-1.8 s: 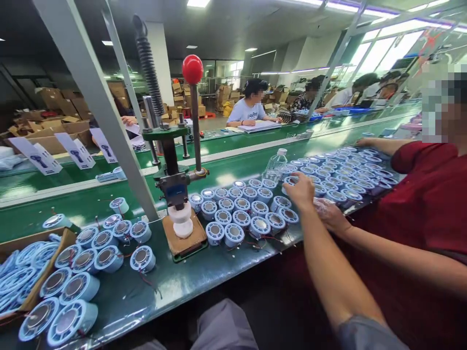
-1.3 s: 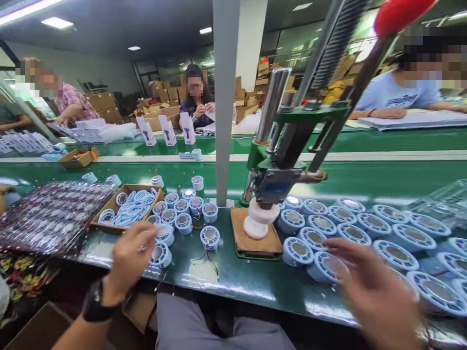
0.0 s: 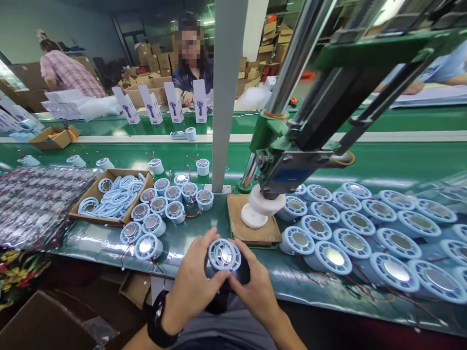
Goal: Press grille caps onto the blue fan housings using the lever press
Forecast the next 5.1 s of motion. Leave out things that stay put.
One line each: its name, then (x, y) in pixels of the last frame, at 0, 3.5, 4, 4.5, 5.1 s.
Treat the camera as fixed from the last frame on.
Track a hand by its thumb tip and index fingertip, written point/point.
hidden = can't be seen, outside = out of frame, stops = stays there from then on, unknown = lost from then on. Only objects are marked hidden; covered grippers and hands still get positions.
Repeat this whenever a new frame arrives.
blue fan housing: (225, 262) (262, 221) (282, 256) (417, 175) hidden
blue grille cap: (223, 255) (262, 216) (283, 253) (421, 170) hidden
blue grille cap: hidden hidden hidden (209, 253) (206, 241)
left hand: (218, 265)/(214, 228) (110, 185)/(110, 182) unknown
right hand: (233, 266)/(233, 240) (276, 208)/(319, 179) (273, 252)/(289, 228) (393, 165)/(401, 158) unknown

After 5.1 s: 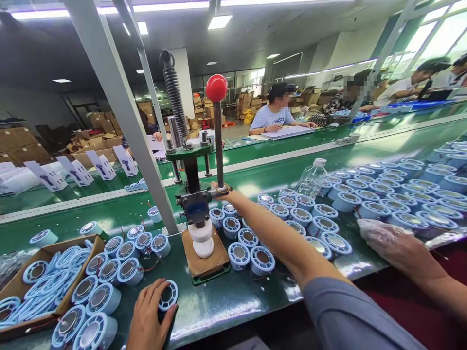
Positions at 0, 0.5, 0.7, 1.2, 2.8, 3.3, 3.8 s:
blue grille cap: (167, 295) (170, 306) (170, 306) (159, 302) (203, 240) (199, 240) (199, 240)
blue fan housing: hidden hidden (237, 313) (191, 301) (204, 248) stops
blue fan housing: (95, 332) (95, 332) (95, 332) (95, 332) (95, 332) (93, 329) (134, 287)
left hand: (170, 303)/(169, 285) (174, 323)/(174, 285) (168, 325)/(175, 285) (164, 313)/(156, 281) (212, 248)/(208, 227) (123, 332)/(120, 306) (118, 284)/(119, 259)

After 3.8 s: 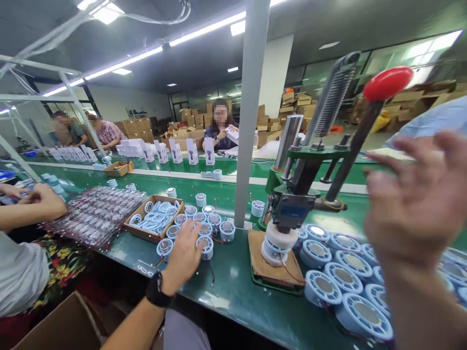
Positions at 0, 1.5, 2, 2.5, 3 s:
blue grille cap: hidden (234, 273) (231, 275) (236, 271) (243, 286)
blue fan housing: hidden hidden hidden (331, 335) (265, 303)
left hand: (196, 237)/(199, 221) (235, 274)/(238, 260) (230, 285)/(233, 256) (238, 287)/(234, 252) (241, 297)/(245, 263)
right hand: (363, 172)/(409, 125) outside unknown

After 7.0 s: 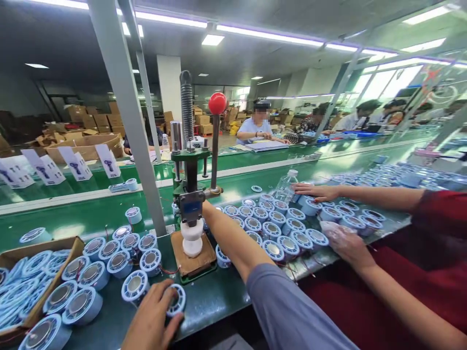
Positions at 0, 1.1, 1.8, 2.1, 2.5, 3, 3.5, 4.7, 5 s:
blue grille cap: (174, 299) hidden outside (181, 338) (175, 313) (175, 310) (175, 304) (183, 306) (185, 305)
blue grille cap: (256, 189) (250, 184) (146, 314) (135, 313) stops
blue fan housing: hidden hidden hidden hidden hidden (235, 279) (210, 291) (183, 311) (185, 309)

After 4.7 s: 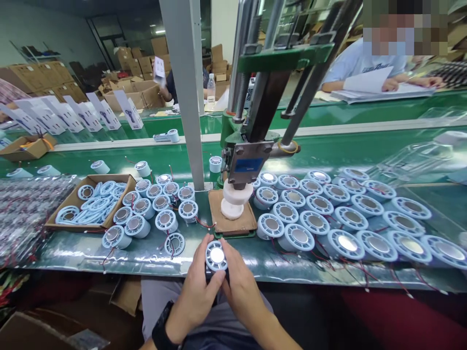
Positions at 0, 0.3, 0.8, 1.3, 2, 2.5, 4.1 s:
press lever with red knob: (317, 73) (317, 73) (317, 73) (317, 73) (354, 43) (382, 20) (303, 99)
blue grille cap: (216, 256) (218, 255) (219, 255) (216, 241) (232, 193) (234, 196) hidden
blue fan housing: (216, 260) (218, 259) (220, 259) (216, 244) (233, 200) (234, 202) hidden
blue fan housing: (166, 221) (166, 221) (166, 221) (166, 221) (166, 221) (166, 221) (176, 220)
left hand: (218, 267)/(208, 233) (222, 266)/(217, 240) (225, 267)/(220, 240) (222, 250)/(216, 225) (242, 215)/(232, 181) (243, 210)/(227, 181) (172, 226)/(176, 205)
right hand: (224, 267)/(222, 237) (225, 266)/(230, 235) (225, 266)/(229, 236) (323, 150)/(339, 76) unknown

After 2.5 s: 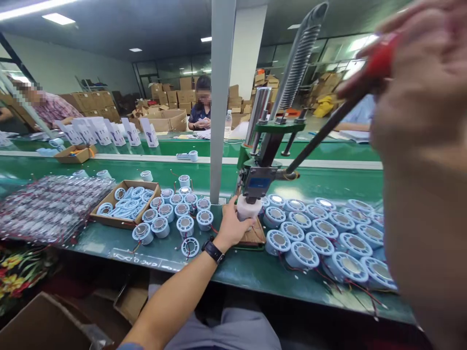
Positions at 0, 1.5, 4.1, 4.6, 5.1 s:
press lever with red knob: (343, 109) (297, 146) stops
blue grille cap: (190, 247) (190, 247) (199, 251) (199, 250) (214, 259)
blue fan housing: hidden hidden (313, 251) (230, 256) (227, 246)
left hand: (255, 222)/(242, 197) (190, 230)/(196, 212) (200, 263)/(198, 235) (192, 261)/(202, 233) (213, 275)/(200, 233)
right hand: (445, 3)/(346, 27) (190, 236)/(197, 213) (304, 274)/(291, 257) (229, 269)/(219, 251) (229, 267)/(226, 242)

